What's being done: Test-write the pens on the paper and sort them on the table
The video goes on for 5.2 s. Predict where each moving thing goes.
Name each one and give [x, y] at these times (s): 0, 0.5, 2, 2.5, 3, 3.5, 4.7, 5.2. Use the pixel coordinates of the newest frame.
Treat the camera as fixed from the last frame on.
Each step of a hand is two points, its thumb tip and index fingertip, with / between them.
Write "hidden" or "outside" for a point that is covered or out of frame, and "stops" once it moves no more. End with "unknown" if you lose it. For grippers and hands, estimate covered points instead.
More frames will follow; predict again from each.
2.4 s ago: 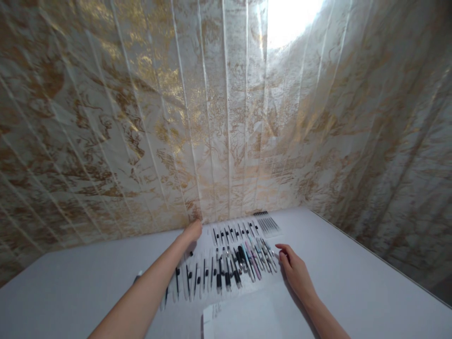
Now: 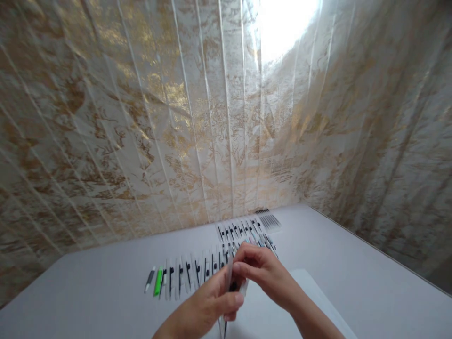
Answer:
translucent gel pen with black end cap: [229, 275] [228, 285] [214, 278] [230, 281] [230, 284] [229, 282] [222, 278] [225, 273]
left hand: [248, 297]/[247, 292] [243, 308]/[237, 302] [223, 256]/[219, 259] [231, 301]/[246, 296] [235, 298]/[238, 305] [226, 294]/[228, 301] [226, 283]/[228, 295] [222, 278]/[227, 288]
right hand: [230, 267]/[234, 275] [274, 225]/[272, 232] [241, 263]/[240, 266] [250, 259]/[247, 259] [242, 278]/[233, 284] [231, 266]/[243, 290] [226, 266]/[232, 279] [227, 264]/[238, 279]

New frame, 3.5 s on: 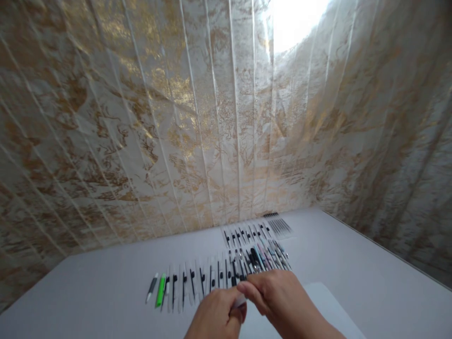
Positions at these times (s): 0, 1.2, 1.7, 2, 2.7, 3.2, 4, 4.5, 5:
translucent gel pen with black end cap: [239, 301] [231, 296] [234, 289] [238, 281] [251, 279] [276, 298] [270, 314] [270, 305] [274, 318]
left hand: [236, 315]/[239, 324] [236, 302]/[238, 316] [230, 294]/[237, 306] [228, 290]/[236, 295] [250, 297]/[248, 300] outside outside outside outside
right hand: [241, 282]/[257, 313] [236, 282]/[243, 298] [236, 279]/[250, 298] [239, 271]/[255, 302] [253, 266]/[263, 287] [256, 293]/[254, 297] [250, 322]/[252, 322] [252, 322]/[251, 319] [253, 325]/[255, 328]

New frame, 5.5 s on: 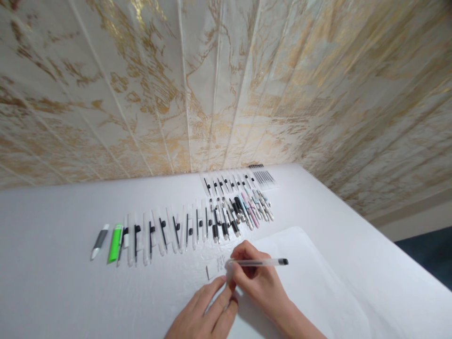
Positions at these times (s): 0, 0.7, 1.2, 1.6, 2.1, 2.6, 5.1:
left hand: [229, 317]/[236, 302] [231, 327]/[237, 302] [228, 323]/[237, 304] [228, 324]/[237, 303] [231, 323]/[237, 305] [232, 325]/[236, 304] [206, 245]/[214, 228]
right hand: [233, 267]/[235, 271] [233, 270]/[235, 277] [229, 269]/[233, 276] [231, 269]/[234, 277] [231, 269]/[236, 277] [231, 270]/[236, 277] [275, 183]/[272, 178]

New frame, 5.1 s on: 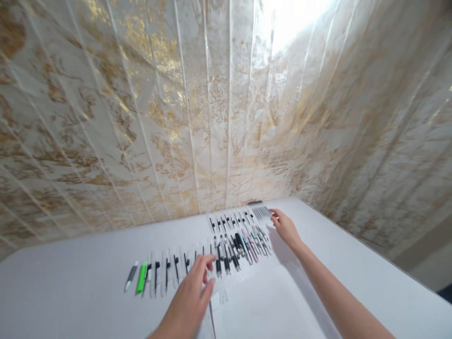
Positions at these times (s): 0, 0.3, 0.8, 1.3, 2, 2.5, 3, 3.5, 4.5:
translucent gel pen with black end cap: [212, 225] [212, 225] [209, 220] [205, 219] [214, 220] [215, 222] [235, 264] [229, 273] [218, 272]
left hand: [210, 275]/[217, 261] [214, 224]/[211, 216] [212, 218]/[209, 214] [211, 217]/[208, 212] [216, 224]/[215, 219] [216, 226]/[215, 222] [246, 274]/[239, 280] [241, 283]/[233, 292] [233, 262]/[229, 274]
right hand: [270, 218]/[268, 213] [262, 258]/[253, 251] [262, 261]/[254, 256] [263, 261]/[255, 256] [264, 261]/[256, 258] [263, 261]/[256, 259] [251, 259]/[244, 257] [236, 257]/[239, 263] [236, 266]/[232, 251]

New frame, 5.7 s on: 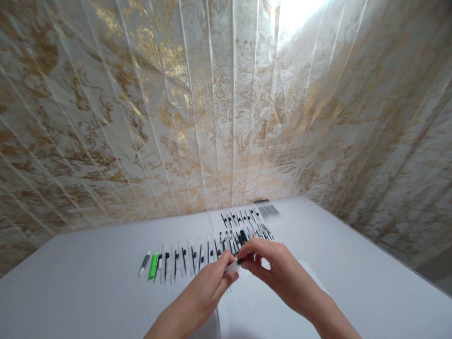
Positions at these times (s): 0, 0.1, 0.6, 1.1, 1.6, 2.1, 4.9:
translucent gel pen with black end cap: [232, 267] [232, 269] [228, 268] [227, 268] [227, 266] [235, 264] [259, 293]
right hand: [246, 264]/[241, 264] [245, 265]/[243, 270] [237, 258]/[243, 269] [232, 257]/[246, 275] [234, 257]/[240, 270] [242, 256]/[251, 274] [237, 287]/[239, 288]

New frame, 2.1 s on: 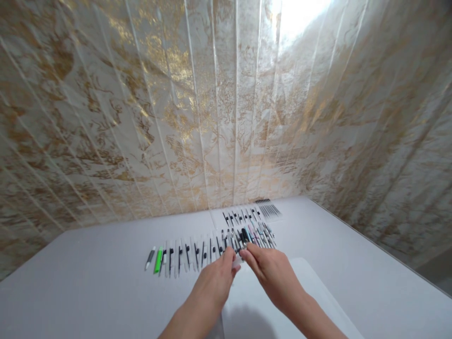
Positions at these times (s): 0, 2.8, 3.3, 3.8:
translucent gel pen with black end cap: [237, 259] [260, 287] [259, 284] [260, 282]
right hand: [244, 252]/[253, 269] [239, 281]/[241, 283] [242, 284]/[240, 280] [240, 283]/[242, 287]

